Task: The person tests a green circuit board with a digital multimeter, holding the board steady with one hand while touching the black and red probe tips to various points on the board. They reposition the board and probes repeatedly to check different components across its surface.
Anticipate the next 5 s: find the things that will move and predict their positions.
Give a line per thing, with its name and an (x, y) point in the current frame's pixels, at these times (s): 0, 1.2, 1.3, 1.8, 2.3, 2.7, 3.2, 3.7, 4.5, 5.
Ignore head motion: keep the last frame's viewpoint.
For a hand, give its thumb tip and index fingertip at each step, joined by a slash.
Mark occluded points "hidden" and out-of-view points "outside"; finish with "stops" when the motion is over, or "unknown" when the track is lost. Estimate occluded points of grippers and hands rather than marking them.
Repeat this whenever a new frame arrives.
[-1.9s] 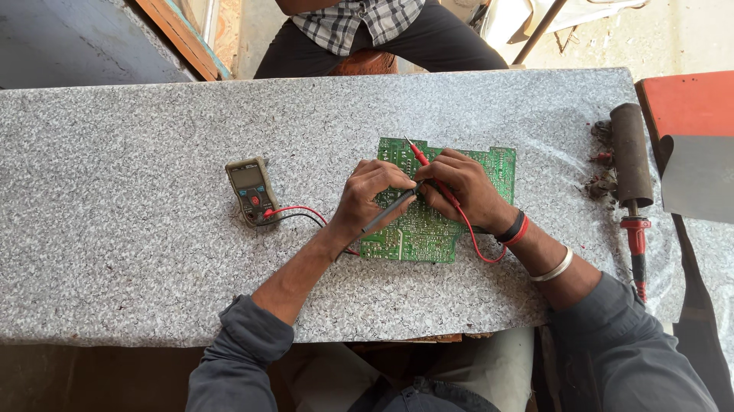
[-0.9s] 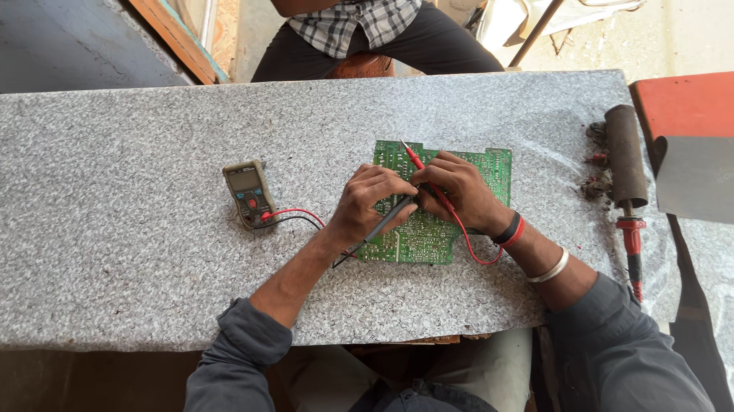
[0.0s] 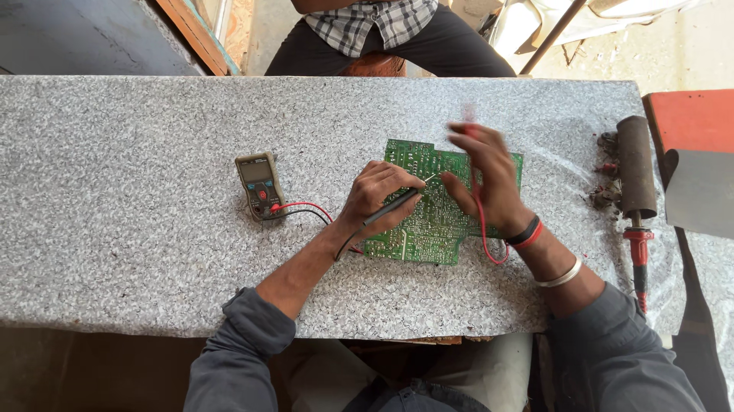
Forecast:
red multimeter probe: (471, 149) (501, 128) (527, 137) (468, 137) (449, 157) (449, 154) (449, 151) (448, 148) (463, 155) (439, 154)
black multimeter probe: (397, 201) (352, 163) (348, 149) (372, 185) (390, 193) (390, 194) (390, 194) (389, 195) (378, 185) (392, 189)
left hand: (419, 196)/(420, 187) (367, 150)/(389, 144) (345, 141)/(368, 122) (392, 173)/(401, 136) (413, 188)/(419, 161) (415, 188)/(420, 159) (416, 188)/(420, 159) (415, 188)/(419, 158) (379, 178)/(353, 124) (402, 184)/(413, 144)
right hand: (439, 177)/(448, 139) (505, 190)/(507, 112) (511, 201)/(532, 114) (433, 185)/(449, 127) (427, 183)/(432, 145) (428, 183)/(434, 143) (427, 182)/(434, 142) (425, 181)/(433, 139) (428, 200)/(440, 138) (418, 209)/(420, 145)

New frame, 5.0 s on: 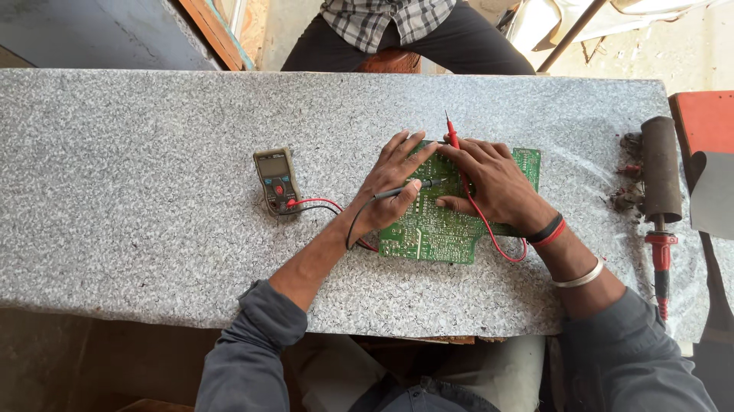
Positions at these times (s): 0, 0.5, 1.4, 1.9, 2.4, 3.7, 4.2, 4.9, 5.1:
red multimeter probe: (458, 153) (467, 149) (486, 136) (502, 133) (497, 137) (492, 149) (495, 130) (491, 160) (493, 166)
black multimeter probe: (408, 188) (412, 187) (409, 189) (409, 192) (410, 193) (396, 172) (387, 165) stops
left hand: (419, 183)/(431, 143) (417, 182)/(423, 134) (414, 188)/(416, 128) (415, 186)/(417, 133) (418, 198)/(412, 142) (407, 165)/(412, 150) (401, 159)/(402, 127) stops
right hand: (435, 208)/(438, 144) (438, 204)/(453, 130) (442, 209)/(470, 129) (452, 200)/(492, 120) (448, 206)/(485, 122) (468, 169)/(473, 151) (474, 151)/(472, 135) (468, 158)/(472, 153) (468, 163)/(465, 149)

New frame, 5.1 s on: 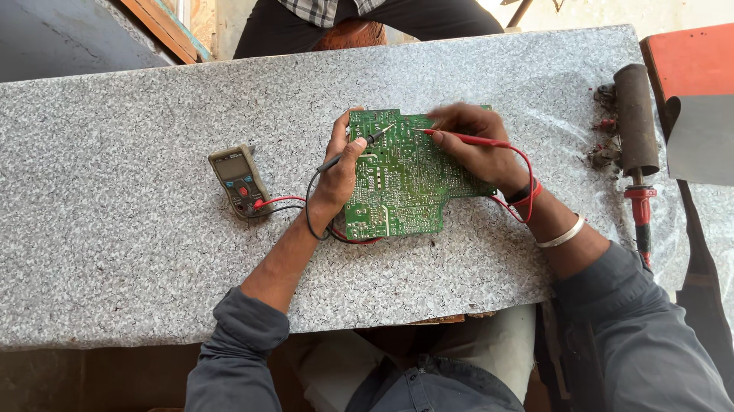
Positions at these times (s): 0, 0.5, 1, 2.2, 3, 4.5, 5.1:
red multimeter probe: (463, 137) (468, 138) (462, 137) (446, 126) (450, 132) stops
left hand: (363, 140)/(362, 108) (362, 144)/(361, 110) (358, 141)/(360, 112) (347, 133)/(352, 114) (360, 132)/(359, 110) (350, 131)/(337, 89) (360, 136)/(360, 100)

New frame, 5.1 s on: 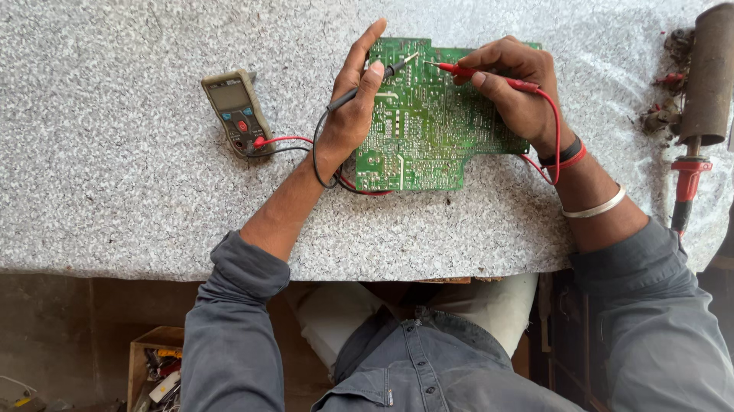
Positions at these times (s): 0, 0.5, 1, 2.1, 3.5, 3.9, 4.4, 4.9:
red multimeter probe: (486, 77) (481, 78) (497, 81) (514, 70) (509, 70) (513, 68) (508, 73) (513, 76)
right hand: (476, 76)/(464, 66) (471, 81)/(458, 68) (496, 84)/(477, 78) (512, 66)/(494, 69) (508, 65)/(493, 65) (508, 66)/(490, 65) (505, 72)/(485, 72) (512, 70)/(488, 73)

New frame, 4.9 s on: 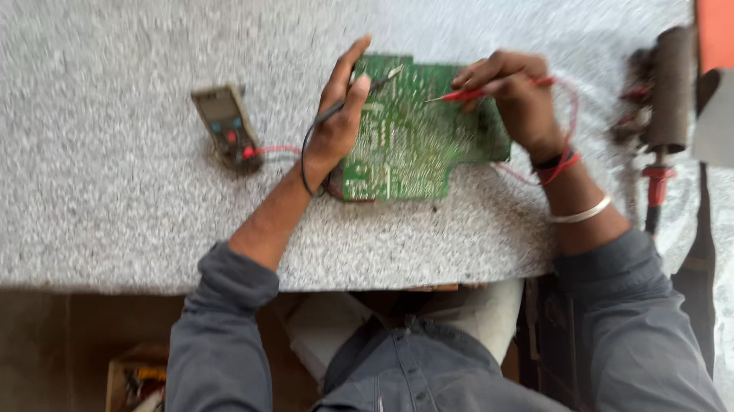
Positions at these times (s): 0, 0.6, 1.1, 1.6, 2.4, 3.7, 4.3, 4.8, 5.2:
red multimeter probe: (491, 90) (480, 103) (484, 99) (485, 93) (481, 95) (482, 106) (496, 102) (567, 101) (494, 72)
black multimeter probe: (357, 97) (358, 95) (357, 93) (357, 95) (358, 94) (389, 109) (379, 114) (383, 106) (360, 67)
left hand: (367, 77)/(366, 34) (368, 77)/(369, 33) (367, 77)/(370, 35) (367, 79)/(370, 38) (368, 75)/(371, 34) (405, 113)/(409, 93) (397, 116)/(400, 111) (401, 110)/(413, 95) (348, 73)/(374, 47)
right hand: (490, 85)/(467, 88) (478, 93)/(453, 109) (486, 103)/(450, 109) (494, 90)/(449, 95) (484, 93)/(443, 100) (452, 102)/(444, 101) (471, 99)/(458, 103) (563, 99)/(534, 97) (476, 57)/(455, 56)

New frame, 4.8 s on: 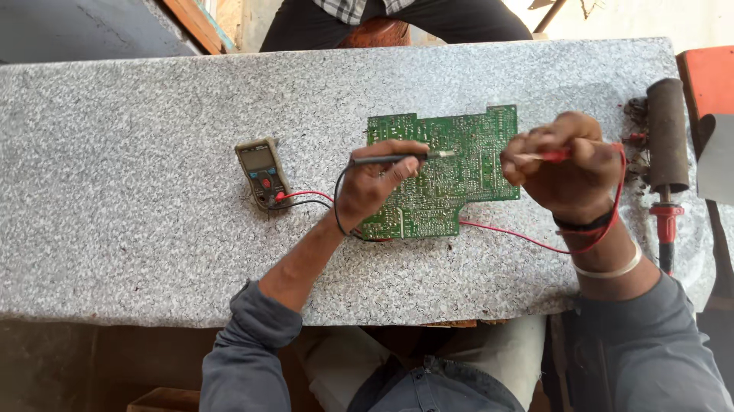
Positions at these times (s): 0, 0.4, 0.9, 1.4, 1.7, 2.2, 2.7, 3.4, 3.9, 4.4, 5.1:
red multimeter probe: (562, 153) (498, 125) (510, 132) (482, 154) (478, 162) (509, 141) (474, 167) (490, 179) (486, 150) (506, 149) (484, 136)
black multimeter probe: (399, 158) (378, 126) (381, 134) (404, 156) (402, 155) (401, 162) (397, 156) (390, 167) (385, 157) (390, 160) (394, 158)
left hand: (415, 161)/(425, 148) (368, 132)/(390, 109) (379, 141)/(402, 110) (404, 162)/(419, 136) (403, 163)/(417, 138) (416, 167)/(421, 148) (410, 162)/(420, 149) (416, 166)/(416, 154) (408, 153)/(405, 145) (412, 155)/(410, 147) (415, 157)/(417, 145)
right hand: (558, 152)/(532, 151) (481, 114)/(462, 113) (507, 126)/(478, 122) (454, 149)/(438, 151) (449, 158)/(436, 158) (473, 131)/(464, 124) (444, 158)/(440, 146) (451, 159)/(442, 160) (456, 146)/(461, 137) (477, 129)/(467, 132) (464, 136)/(468, 132)

